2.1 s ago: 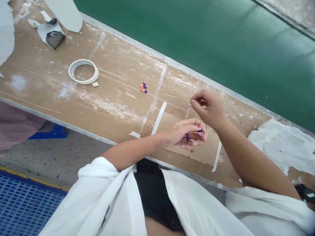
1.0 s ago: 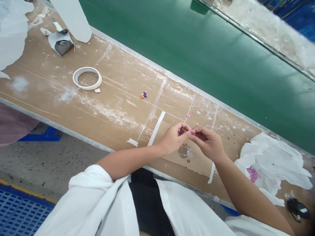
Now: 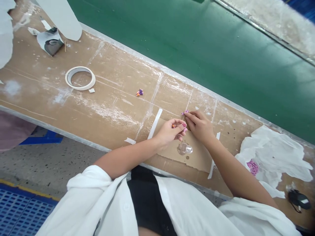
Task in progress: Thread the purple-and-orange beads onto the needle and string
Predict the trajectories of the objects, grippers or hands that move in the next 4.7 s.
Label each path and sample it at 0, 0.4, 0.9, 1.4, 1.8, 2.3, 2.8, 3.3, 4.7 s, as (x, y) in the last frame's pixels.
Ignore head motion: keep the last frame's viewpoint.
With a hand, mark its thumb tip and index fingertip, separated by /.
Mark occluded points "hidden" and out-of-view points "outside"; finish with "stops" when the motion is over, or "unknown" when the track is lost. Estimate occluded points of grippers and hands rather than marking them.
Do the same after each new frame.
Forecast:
bunch of purple-and-orange beads: (175, 126) (174, 126) (176, 125) (179, 130) (182, 134) (180, 131) (179, 130) (180, 132) (176, 139)
purple-and-orange bead: (185, 128) (185, 128) (185, 128) (192, 138) (195, 139) (194, 137) (192, 135) (194, 138) (188, 133)
thin needle: hidden hidden hidden hidden (199, 136) (196, 142) (193, 148) (198, 140) hidden
left hand: (188, 125)/(184, 125) (192, 125)/(185, 123) (192, 124)/(186, 126) (197, 134)/(192, 138) (202, 136)/(196, 139) (200, 136)/(194, 133) (197, 134)/(190, 132) (201, 138)/(193, 135) (194, 132)/(192, 130)
right hand: (188, 118)/(183, 115) (190, 118)/(186, 118) (189, 120)/(191, 122) (196, 134)/(196, 136) (198, 136)/(199, 139) (200, 144)/(202, 147) (196, 148)/(197, 152) (199, 140)/(200, 144) (159, 101)/(157, 97)

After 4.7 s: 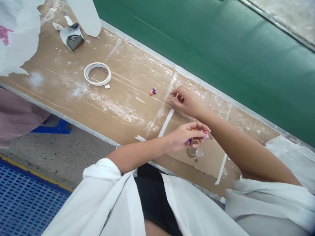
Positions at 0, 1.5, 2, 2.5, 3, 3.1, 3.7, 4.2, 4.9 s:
bunch of purple-and-orange beads: (190, 140) hidden (186, 126) (186, 126) (186, 126) (186, 126) (193, 132) (194, 135) (195, 136)
purple-and-orange bead: (153, 93) (193, 130) (195, 131) (196, 129) (195, 129) (196, 130) (205, 138) (205, 142) (207, 140)
thin needle: hidden hidden hidden hidden (204, 115) (204, 116) (208, 126) (214, 139) (214, 139)
left hand: (211, 135)/(207, 133) (198, 123)/(194, 129) (203, 124)/(195, 126) (201, 126)/(196, 127) (199, 126)/(196, 127) (202, 127)/(198, 127) (218, 137)/(207, 139) (219, 140)/(211, 142) (221, 140)/(209, 141)
right hand: (172, 101)/(171, 97) (201, 119)/(199, 121) (199, 119)/(196, 120) (198, 118)/(195, 120) (205, 116)/(206, 117) (209, 117)/(210, 119) (213, 135)/(210, 136) (213, 140)/(211, 139) (212, 141)/(212, 142)

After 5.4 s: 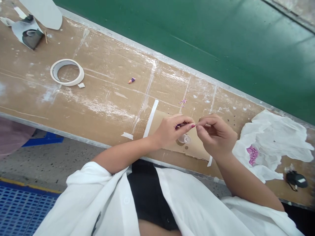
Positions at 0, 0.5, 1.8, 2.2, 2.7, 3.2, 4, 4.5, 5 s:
bunch of purple-and-orange beads: (179, 126) (174, 120) (176, 123) (177, 123) (176, 134) (173, 127) (171, 119) stops
purple-and-orange bead: (132, 81) (132, 81) (132, 81) (132, 81) (132, 81) (131, 82) (179, 118) stops
thin needle: (196, 125) (190, 140) hidden hidden hidden hidden hidden hidden hidden
left hand: (196, 125)/(193, 129) (190, 118)/(189, 117) (192, 123)/(190, 124) (194, 124)/(191, 124) (196, 122)/(192, 123) (182, 113)/(177, 123) (182, 114)/(179, 119) (180, 114)/(180, 118) (185, 114)/(181, 117)
right hand: (197, 126)/(197, 129) (194, 139)/(193, 143) (193, 129)/(193, 133) (193, 131)/(193, 134) (198, 106)/(198, 108) (134, 83)/(132, 83) (180, 121)/(180, 120) (185, 107)/(183, 108) (185, 109)/(187, 112)

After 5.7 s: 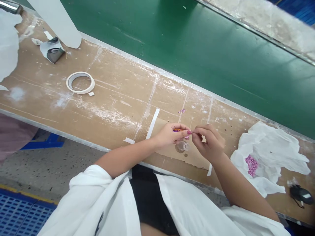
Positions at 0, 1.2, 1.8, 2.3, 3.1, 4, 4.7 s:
left hand: (198, 132)/(189, 134) (195, 135)/(192, 138) (194, 135)/(194, 137) (189, 131)/(189, 128) (195, 132)/(187, 131) (196, 134)/(186, 133) (182, 122)/(182, 123)
right hand: (192, 132)/(191, 135) (194, 136)/(193, 138) (197, 136)/(200, 140) (191, 148)/(191, 151) (192, 135)/(192, 140) (191, 137)/(189, 140) (219, 132)/(217, 132)

